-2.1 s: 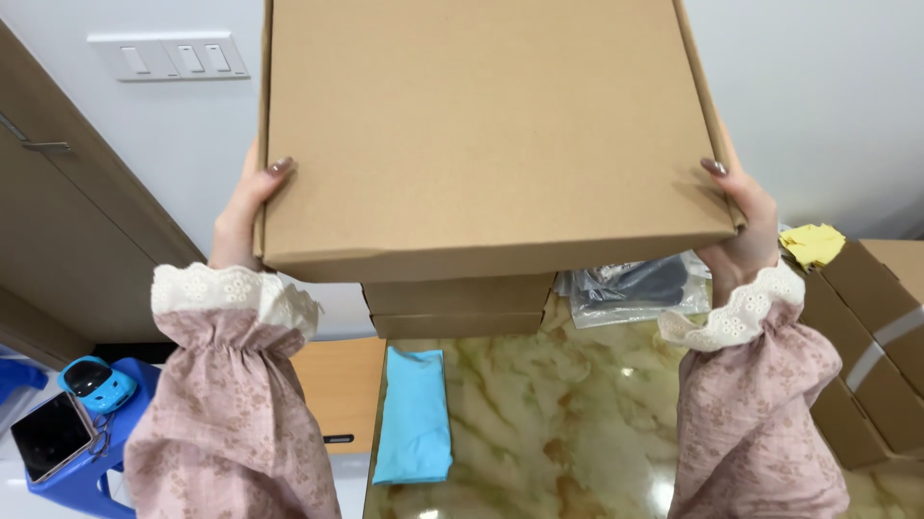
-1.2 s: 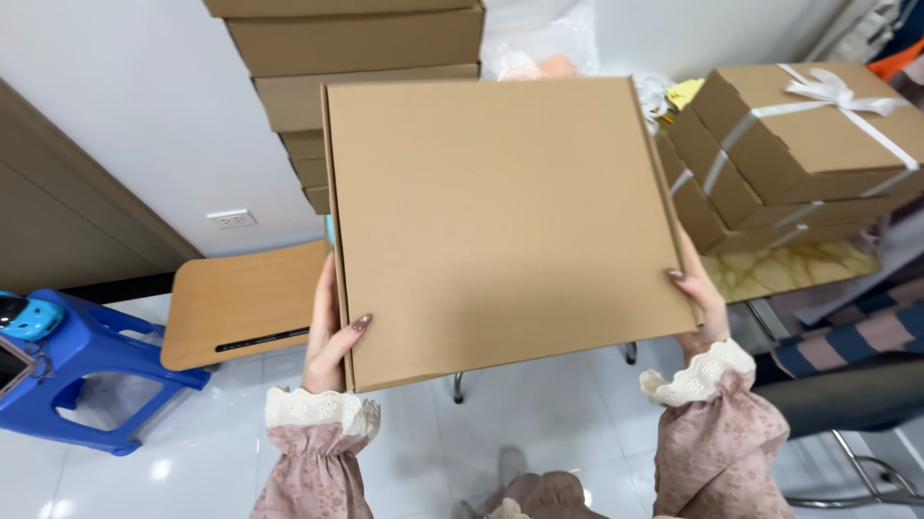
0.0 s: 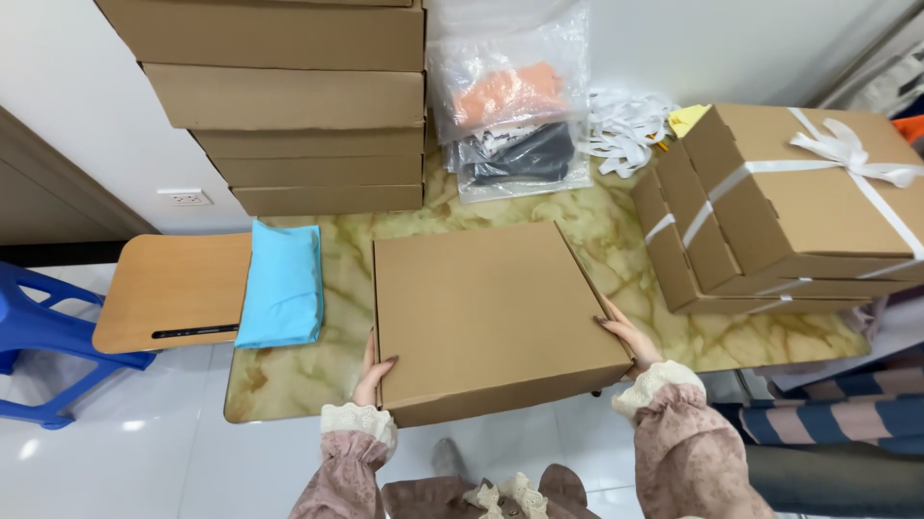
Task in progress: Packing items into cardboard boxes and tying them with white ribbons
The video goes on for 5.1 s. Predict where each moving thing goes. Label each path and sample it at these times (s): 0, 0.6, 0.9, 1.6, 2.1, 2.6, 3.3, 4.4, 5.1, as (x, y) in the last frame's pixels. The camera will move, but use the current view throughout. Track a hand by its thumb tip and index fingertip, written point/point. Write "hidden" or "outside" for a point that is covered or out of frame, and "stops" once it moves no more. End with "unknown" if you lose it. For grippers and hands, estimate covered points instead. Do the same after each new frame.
brown cardboard mailer box: (488, 317) (473, 285) (474, 286) (474, 289) (475, 293) (480, 285) (476, 267) (416, 237) (396, 215)
left hand: (398, 358)/(376, 327) (408, 314)/(381, 300) (418, 345)/(393, 353) (413, 357)/(399, 370) (421, 351)/(407, 372) (442, 336)/(413, 373) (388, 232)/(355, 234) (321, 167)/(258, 134) (528, 151)/(539, 132)
right hand: (599, 320)/(603, 295) (559, 281)/(570, 266) (572, 310)/(583, 313) (588, 305)/(608, 303) (589, 308)/(607, 303) (608, 294)/(626, 290) (572, 200)/(589, 183) (505, 135)/(545, 90) (591, 116)/(598, 113)

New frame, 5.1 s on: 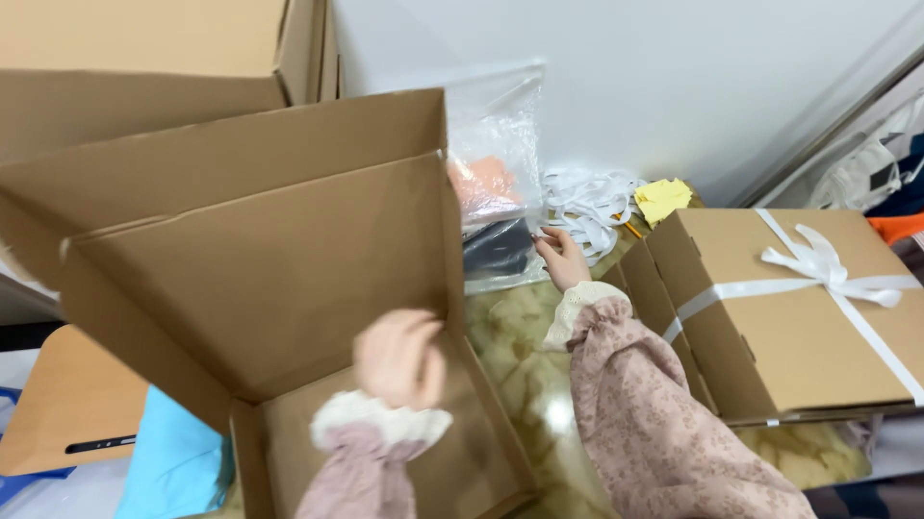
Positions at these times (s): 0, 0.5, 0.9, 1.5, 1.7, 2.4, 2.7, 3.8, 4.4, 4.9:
clear bag with orange garment: (485, 185) (485, 185) (483, 175) (500, 182) (495, 186) (490, 181) (482, 194) (666, 268) (536, 457) (362, 482)
left hand: (430, 348)/(442, 325) (522, 298)/(518, 293) (518, 277)/(514, 278) (508, 232)/(508, 250) (510, 240)/(513, 250) (513, 263)/(517, 267) (514, 269)/(517, 269) (523, 294)/(505, 306) (424, 415)/(433, 408) (282, 484)/(279, 500)
right hand: (533, 240)/(543, 231) (526, 194)/(536, 205) (533, 208)/(535, 212) (555, 242)/(555, 242) (557, 230)/(563, 227) (526, 180)/(537, 188) (525, 186)/(532, 191) (674, 230)/(696, 248) (621, 389)/(603, 401) (444, 411)/(447, 413)

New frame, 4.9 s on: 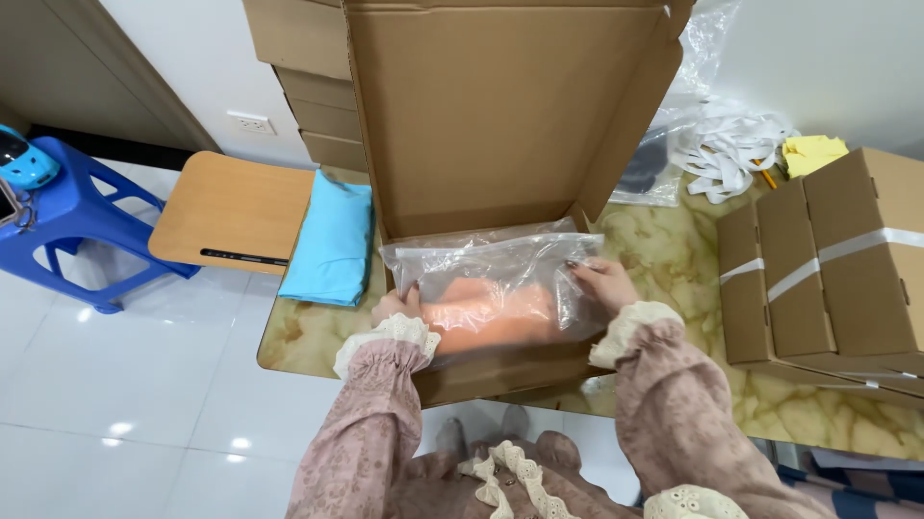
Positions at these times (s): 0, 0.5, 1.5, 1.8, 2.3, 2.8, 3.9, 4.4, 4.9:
brown cardboard mailer box: (491, 231) (491, 231) (491, 231) (486, 229) (501, 251) (532, 320) (504, 320) (508, 323) (546, 284)
left hand: (416, 289)/(407, 303) (439, 285)/(394, 249) (385, 148)/(313, 121) (369, 153)/(360, 173) (391, 247)/(380, 234) (396, 399)/(389, 362) (429, 401)/(388, 378) (452, 400)/(394, 361) (303, 308)/(320, 275)
right hand: (569, 266)/(571, 269) (548, 260)/(573, 223) (602, 146)/(660, 112) (628, 123)/(630, 148) (644, 221)/(643, 226) (703, 350)/(726, 290) (609, 367)/(636, 326) (611, 358)/(634, 319) (812, 256)/(725, 246)

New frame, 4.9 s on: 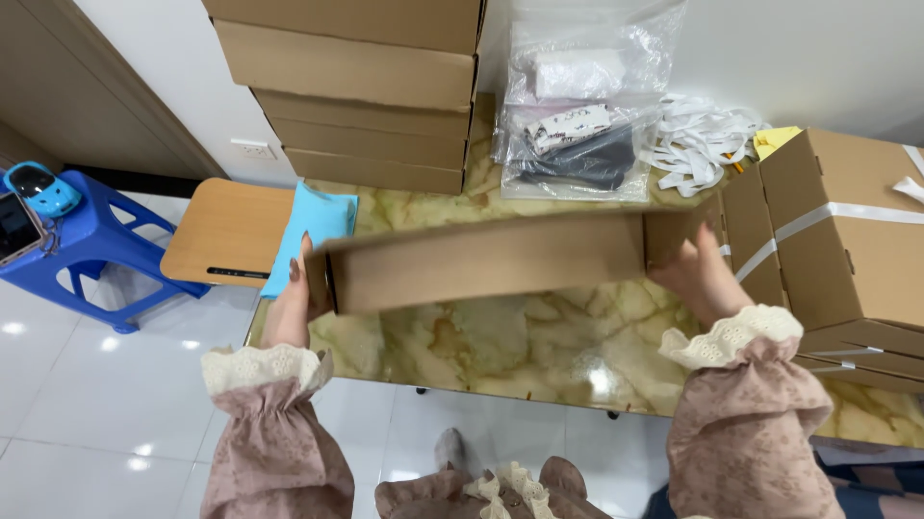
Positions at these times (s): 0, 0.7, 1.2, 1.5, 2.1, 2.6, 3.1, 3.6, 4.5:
brown cardboard mailer box: (494, 262) (497, 222) (491, 223) (486, 223) (494, 229) (512, 300) (469, 296) (467, 293) (458, 278)
left hand: (260, 283)/(279, 256) (358, 199)/(345, 197) (366, 179)/(331, 180) (348, 174)/(342, 141) (414, 190)/(382, 170) (394, 297)/(360, 265) (376, 347)/(342, 320) (444, 333)/(421, 296) (540, 242)/(520, 203)
right hand: (700, 205)/(642, 210) (685, 164)/(665, 184) (624, 158)/(641, 152) (595, 164)/(598, 131) (579, 172)/(597, 146) (624, 282)/(698, 217) (576, 338)/(620, 286) (491, 323)/(509, 285) (578, 258)/(592, 232)

